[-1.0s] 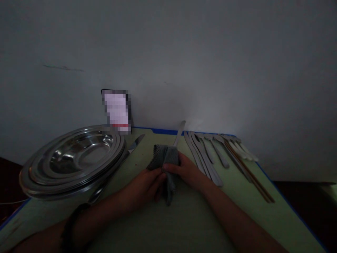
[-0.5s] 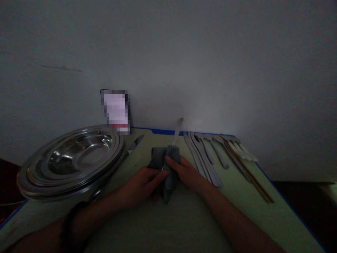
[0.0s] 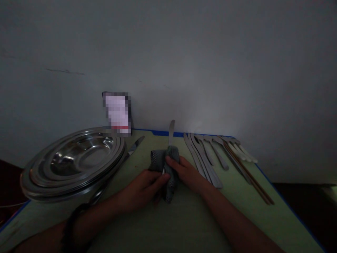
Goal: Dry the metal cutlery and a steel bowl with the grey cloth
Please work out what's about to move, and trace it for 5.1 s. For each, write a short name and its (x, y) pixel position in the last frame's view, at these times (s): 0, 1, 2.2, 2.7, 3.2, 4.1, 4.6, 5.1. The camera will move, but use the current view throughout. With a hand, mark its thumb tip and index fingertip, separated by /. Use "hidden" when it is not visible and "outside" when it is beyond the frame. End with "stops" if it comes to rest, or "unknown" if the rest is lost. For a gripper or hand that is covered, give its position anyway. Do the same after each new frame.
grey cloth: (166, 164) (167, 160) (179, 157) (172, 161) (169, 168) (177, 194) stops
steel table knife: (168, 150) (169, 173) (170, 188) (163, 188) (155, 177) (195, 154) (194, 158) (194, 158)
left hand: (171, 176)/(163, 196) (171, 189)/(165, 202) (173, 199)/(172, 204) (172, 184)/(174, 187) (159, 179)/(159, 186) (201, 153)/(197, 151) (198, 150)/(195, 147) (196, 150)/(194, 147)
right hand: (165, 157)/(163, 165) (174, 150)/(170, 154) (192, 144)/(180, 152) (178, 150)/(177, 164) (173, 153)/(169, 161) (207, 177)/(203, 161) (212, 177)/(202, 160) (209, 180)/(202, 162)

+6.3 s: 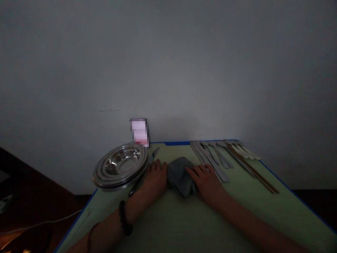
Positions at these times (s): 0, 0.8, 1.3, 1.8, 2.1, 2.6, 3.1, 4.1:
grey cloth: (182, 176) (188, 164) (193, 164) (190, 168) (188, 158) (188, 160) stops
steel table knife: (147, 165) (158, 164) (159, 171) (168, 174) (175, 177) (172, 168) (173, 172) (173, 160)
left hand: (162, 174)/(165, 164) (168, 176)/(169, 164) (152, 181)/(158, 180) unknown
right hand: (199, 182)/(187, 169) (195, 172)/(190, 169) (201, 167)/(193, 166) (200, 164)/(195, 165) (198, 154)/(191, 154) (193, 154)/(189, 157) (193, 158)/(189, 159) (193, 153)/(186, 154)

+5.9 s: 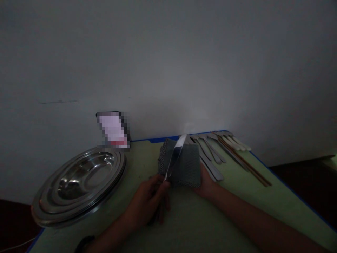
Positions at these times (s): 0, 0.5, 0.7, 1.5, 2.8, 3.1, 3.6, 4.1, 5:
grey cloth: (182, 164) (171, 166) (172, 163) (186, 165) (178, 172) (178, 172) (165, 149) (162, 158) (161, 159)
steel table knife: (168, 174) (166, 180) (169, 180) (172, 177) (174, 186) (177, 190) (166, 175) (163, 177) (159, 174)
left hand: (171, 182)/(169, 189) (175, 189)/(175, 192) (175, 192)/(175, 191) (172, 190)/(171, 184) (175, 208)/(180, 213) (178, 235)/(184, 223) (171, 209)/(171, 209) (166, 209)/(169, 216) (161, 202)/(163, 212)
right hand: (185, 158)/(182, 158) (175, 167)/(174, 161) (179, 161)/(178, 158) (192, 150)/(182, 151) (182, 153)/(176, 157) (183, 152)/(177, 157) (171, 137)/(166, 143) (167, 143)/(166, 150) (166, 143)/(164, 149)

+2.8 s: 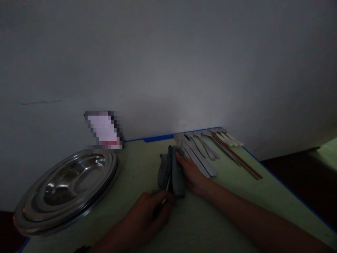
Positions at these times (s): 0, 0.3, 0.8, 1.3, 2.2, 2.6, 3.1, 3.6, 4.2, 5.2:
grey cloth: (172, 170) (171, 170) (159, 148) (156, 157) (155, 158) (158, 152) (159, 152) (153, 158) (155, 156) (162, 152)
steel table knife: (168, 185) (171, 189) (160, 174) (156, 176) (152, 173) (156, 174) (158, 174) (155, 173) (155, 169) (161, 183)
left hand: (168, 207)/(174, 211) (172, 234)/(178, 221) (164, 209)/(166, 208) (160, 209)/(163, 215) (154, 202)/(157, 212) (156, 204)/(158, 212) (156, 210)/(155, 223) (157, 197)/(160, 207) (158, 184)/(162, 191) (155, 229)/(158, 241)
right hand: (175, 151)/(169, 155) (176, 151)/(171, 156) (164, 135)/(160, 142) (161, 141)/(160, 149) (159, 142)/(157, 148) (169, 142)/(164, 143) (171, 136)/(159, 140) (163, 140)/(158, 150) (167, 138)/(159, 148) (175, 137)/(167, 143)

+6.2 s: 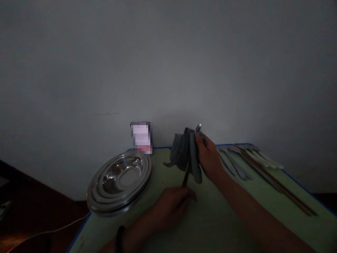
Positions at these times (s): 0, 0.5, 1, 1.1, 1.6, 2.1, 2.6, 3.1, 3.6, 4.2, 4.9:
grey cloth: (186, 151) (206, 144) (199, 142) (197, 142) (194, 146) (183, 161) (182, 159) (178, 165) (178, 165) (178, 162) (181, 140)
steel table knife: (188, 171) (199, 166) (198, 166) (197, 166) (194, 164) (184, 171) (184, 161) (181, 163) (183, 164) (183, 173) (183, 173)
left hand: (190, 199)/(198, 203) (193, 194)/(187, 187) (195, 193)/(197, 194) (195, 195)/(198, 197) (191, 187)/(190, 201) (183, 179)/(184, 189) (181, 177)/(182, 193) (186, 189)/(187, 206) (187, 187)/(189, 204) (187, 184)/(188, 202) (185, 184)/(188, 200)
right hand: (196, 134)/(192, 143) (220, 124)/(211, 131) (208, 130)/(204, 130) (204, 131)/(200, 130) (194, 140)/(191, 136) (187, 155)/(183, 158) (177, 161)/(182, 158) (181, 161)/(179, 165) (181, 160)/(179, 163) (180, 155)/(177, 163) (183, 133)/(181, 138)

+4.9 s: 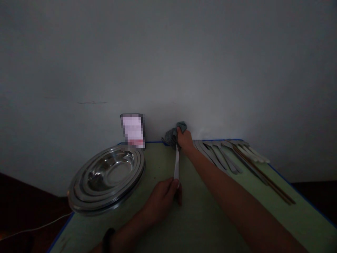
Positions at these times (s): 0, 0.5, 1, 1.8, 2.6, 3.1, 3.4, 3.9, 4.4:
grey cloth: (175, 134) (174, 159) (177, 135) (175, 155) (176, 137) (177, 134) (180, 150) (175, 152) (175, 153)
left hand: (179, 179)/(181, 195) (180, 178)/(181, 192) (180, 179)/(182, 195) (181, 179)/(182, 193) (182, 179)/(183, 194) (183, 179)/(185, 192) (181, 179)/(181, 189) (178, 179)/(178, 184) (182, 180)/(181, 182)
right hand: (177, 127)/(175, 132) (177, 149)/(175, 159) (179, 130)/(178, 136) (177, 147)/(177, 154) (178, 131)/(178, 137) (179, 129)/(177, 134) (180, 143)/(176, 148) (178, 147)/(174, 151) (177, 148)/(176, 155)

